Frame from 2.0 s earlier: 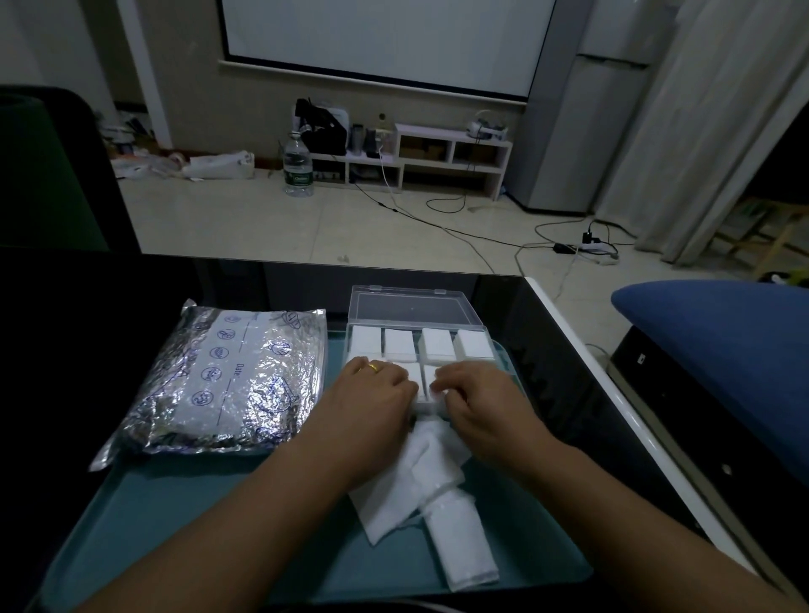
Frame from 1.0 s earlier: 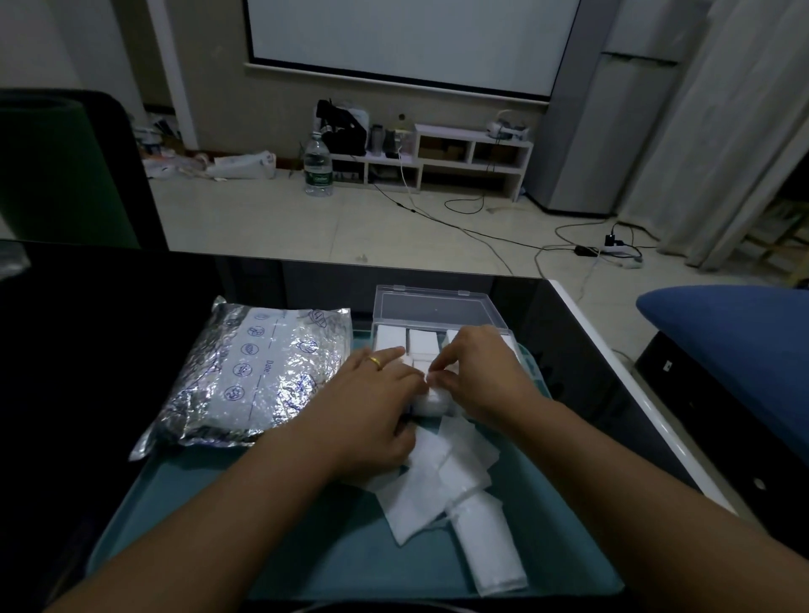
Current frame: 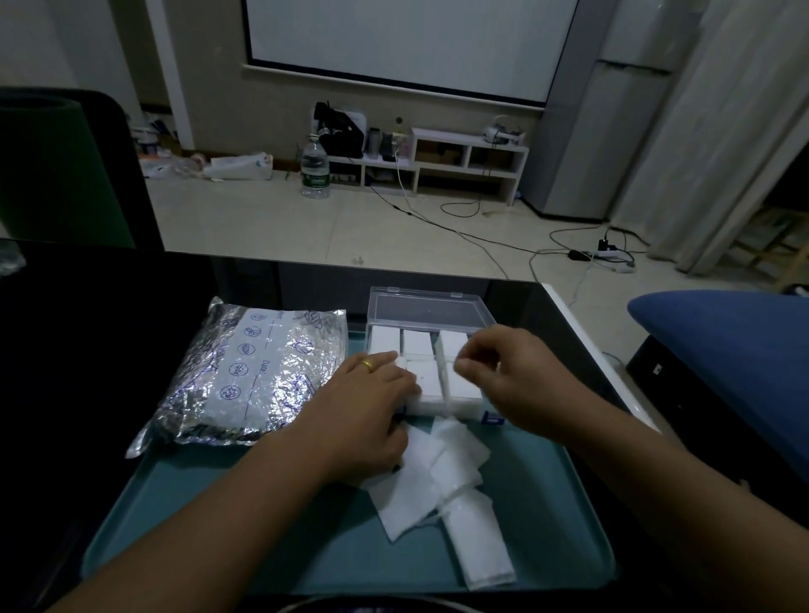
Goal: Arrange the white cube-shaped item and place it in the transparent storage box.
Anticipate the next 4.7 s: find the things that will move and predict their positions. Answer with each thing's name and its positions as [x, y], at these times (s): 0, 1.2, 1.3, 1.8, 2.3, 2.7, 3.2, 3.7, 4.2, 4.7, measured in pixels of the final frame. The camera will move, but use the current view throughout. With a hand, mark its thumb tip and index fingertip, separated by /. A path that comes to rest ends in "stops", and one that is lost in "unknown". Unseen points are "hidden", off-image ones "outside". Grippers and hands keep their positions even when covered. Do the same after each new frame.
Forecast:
white cotton pad stack: [403, 494] [403, 494] [403, 494] [403, 494] [421, 478] [380, 439] [360, 424] [387, 427] [392, 430] [367, 435]
left hand: [403, 424]/[424, 385] [396, 421]/[422, 385] [398, 416]/[422, 380] [384, 452]/[402, 420] [423, 474]/[423, 427] [382, 412]/[392, 419] [361, 389]/[387, 382] [355, 380]/[417, 402] [400, 404]/[422, 404] [373, 404]/[396, 405]
right hand: [454, 358]/[448, 366] [431, 352]/[433, 350] [445, 346]/[449, 349] [435, 536]/[436, 521] [452, 449]/[482, 474] [410, 437]/[415, 404] [440, 394]/[435, 398] [380, 437]/[389, 447] [388, 424]/[411, 440] [442, 474]/[456, 423]

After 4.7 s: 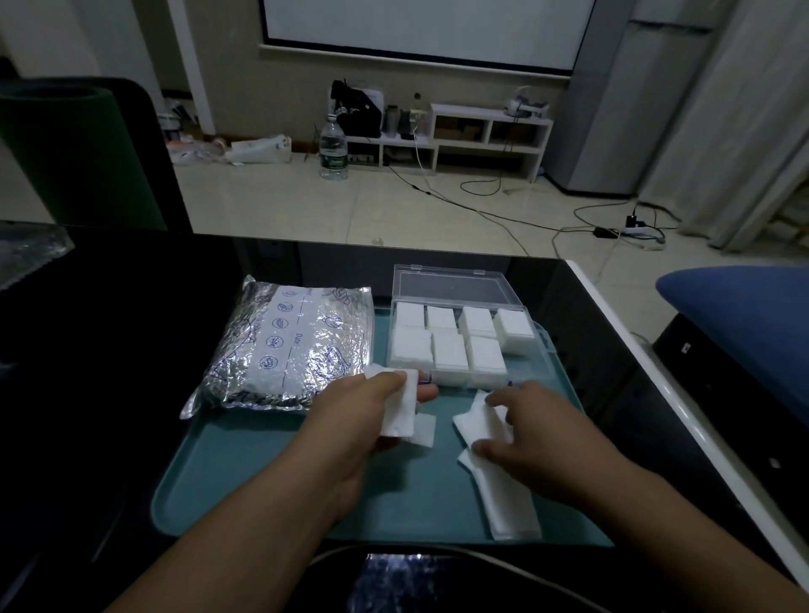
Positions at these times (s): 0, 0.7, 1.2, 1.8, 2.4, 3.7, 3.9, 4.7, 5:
white cotton pad stack: [397, 402] [389, 396] [409, 405] [404, 409] [398, 403] [412, 409] [432, 418] stops
left hand: [402, 373]/[423, 374] [388, 372]/[410, 368] [416, 378]/[425, 379] [429, 398]/[435, 395] [405, 380]/[424, 382] [418, 372]/[443, 387] [420, 362]/[462, 387] [432, 359]/[474, 400] [419, 357]/[465, 397]
right hand: [467, 439]/[480, 394] [497, 388]/[506, 400] [478, 384]/[458, 382] [496, 361]/[487, 365] [496, 395]/[508, 418] [481, 367]/[476, 361] [442, 388]/[443, 385] [440, 376]/[434, 376] [467, 355]/[455, 360]

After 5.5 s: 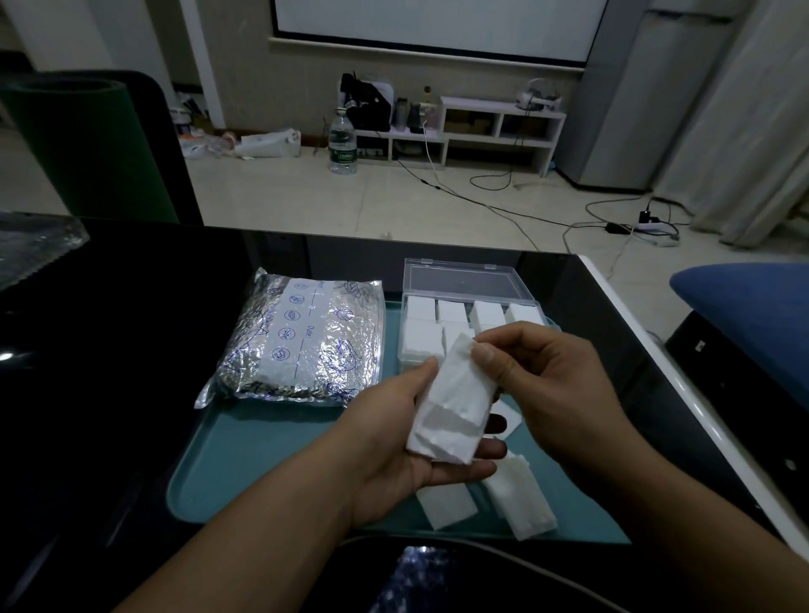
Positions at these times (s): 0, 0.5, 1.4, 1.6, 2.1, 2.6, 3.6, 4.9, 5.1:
white cotton pad stack: [449, 412] [451, 415] [442, 416] [443, 415] [445, 410] [445, 422] [449, 397] [476, 290] [464, 290]
left hand: [441, 352]/[489, 390] [459, 381]/[483, 392] [446, 370]/[482, 385] [444, 367]/[478, 384] [440, 366]/[473, 381] [431, 359]/[484, 395] [447, 354]/[469, 377] [412, 274]/[418, 262] [430, 286]/[432, 274]
right hand: [474, 351]/[467, 352] [480, 357]/[469, 359] [450, 385]/[452, 383] [449, 384]/[451, 379] [455, 380]/[465, 378] [445, 401]/[452, 399] [459, 386]/[448, 407] [491, 289]/[490, 295] [476, 289]/[485, 294]

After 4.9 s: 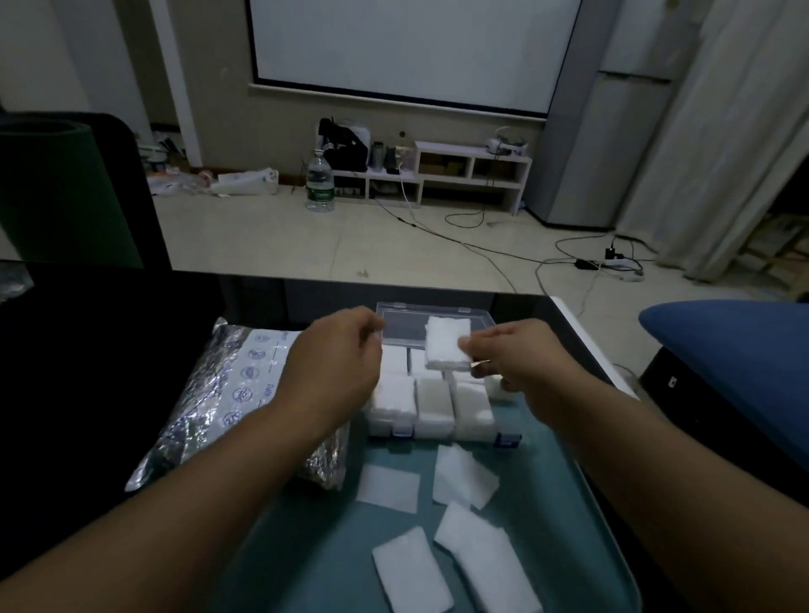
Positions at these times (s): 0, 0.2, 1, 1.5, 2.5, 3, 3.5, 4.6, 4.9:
white cotton pad stack: [447, 343] [436, 340] [434, 358] [430, 364] stops
white cotton pad stack: [412, 573] [412, 573] [412, 573] [412, 573] [412, 573] [412, 573] [424, 545] [395, 440] [398, 437]
long pile of white cotton pads: [497, 569] [497, 569] [497, 569] [497, 569] [497, 569] [497, 569] [473, 551] [468, 474] [469, 508]
left hand: [380, 327]/[386, 314] [400, 338]/[403, 324] [424, 374]/[433, 345] [428, 384]/[429, 356] [427, 389]/[435, 360] [424, 355]/[441, 332] [451, 574]/[425, 515] [399, 454]/[416, 458] [409, 473]/[429, 443]
right hand: [462, 341]/[463, 347] [448, 339]/[458, 343] [444, 354]/[428, 342] [438, 374]/[428, 352] [439, 383]/[431, 376] [516, 346]/[497, 343] [463, 565]/[462, 492] [481, 464]/[468, 450] [486, 489]/[472, 484]

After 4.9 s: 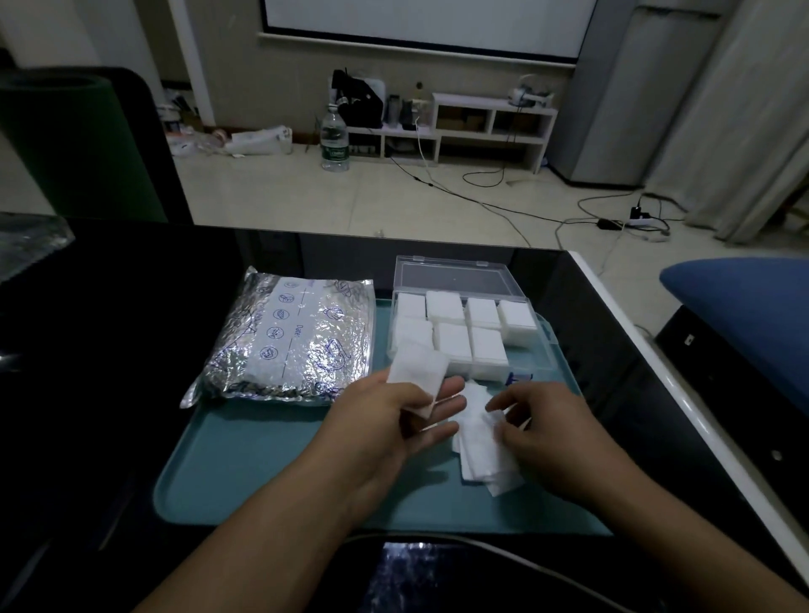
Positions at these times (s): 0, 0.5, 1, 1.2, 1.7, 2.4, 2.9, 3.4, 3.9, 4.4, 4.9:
white cotton pad stack: [417, 375] [441, 395] [441, 396] [443, 398] [401, 381] [402, 389] [444, 406] [441, 417] [448, 417] [455, 412] [460, 403]
long pile of white cotton pads: [482, 440] [450, 395] [444, 396] [444, 398] hidden hidden hidden hidden hidden hidden hidden
left hand: [428, 398]/[447, 374] [418, 375]/[443, 372] [419, 367]/[459, 375] [420, 359]/[459, 375] [401, 368]/[425, 364] [394, 372]/[423, 374] [424, 376]/[444, 381] [425, 379]/[450, 391] [433, 386]/[467, 399] [460, 410]/[482, 405] [444, 392]/[457, 405]
right hand: [498, 417]/[485, 413] [467, 386]/[470, 388] [462, 380]/[466, 386] [459, 381]/[466, 388] [481, 381]/[487, 381] [464, 413]/[469, 401] [458, 397]/[463, 396] [442, 408]/[451, 403] [441, 401]/[453, 399] [450, 386]/[461, 385] [470, 365]/[473, 373]

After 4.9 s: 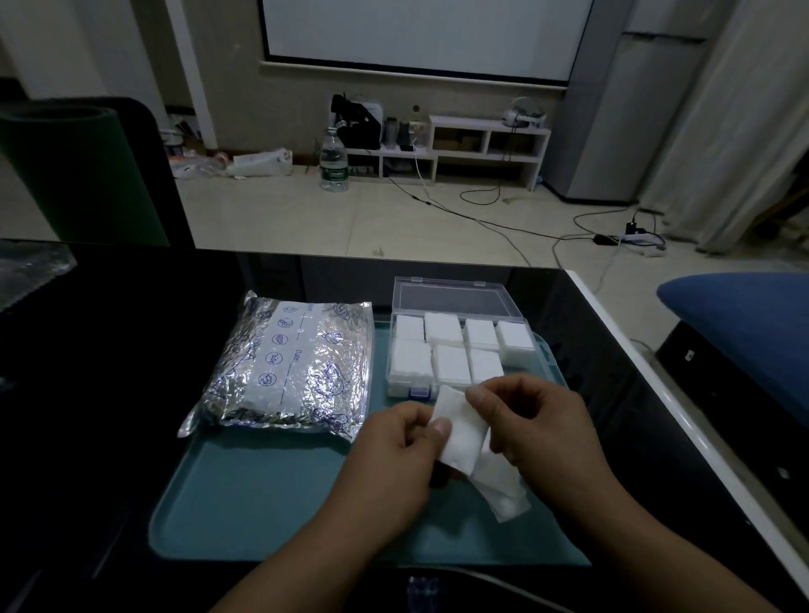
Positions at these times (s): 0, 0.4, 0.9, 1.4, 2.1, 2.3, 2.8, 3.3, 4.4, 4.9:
white cotton pad stack: [459, 428] [461, 401] [408, 316] [413, 324] [416, 324] [415, 326] [416, 330] [410, 326] stops
thin white cotton pad: hidden hidden [414, 441] [414, 441] [414, 441] [414, 441] [414, 441] [414, 441] [429, 455] [438, 434]
white cotton pad: hidden [489, 469] [489, 469] [489, 469] [489, 469] [489, 469] [489, 469] [489, 469] [497, 433] [442, 430]
left hand: [443, 418]/[456, 432] [448, 396]/[450, 375] [383, 314]/[394, 299] [392, 337]/[409, 316] [422, 343]/[426, 328] [426, 344]/[421, 332] [423, 342]/[422, 337] [430, 417]/[449, 398] [437, 450]/[435, 413] [431, 371]/[469, 397]
right hand: [468, 392]/[472, 399] [467, 392]/[468, 407] [413, 305]/[429, 314] [418, 314]/[426, 310] [437, 322]/[429, 326] [435, 325]/[430, 323] [427, 331]/[419, 324] [486, 410]/[481, 396] [504, 455]/[498, 408] [447, 430]/[440, 383]

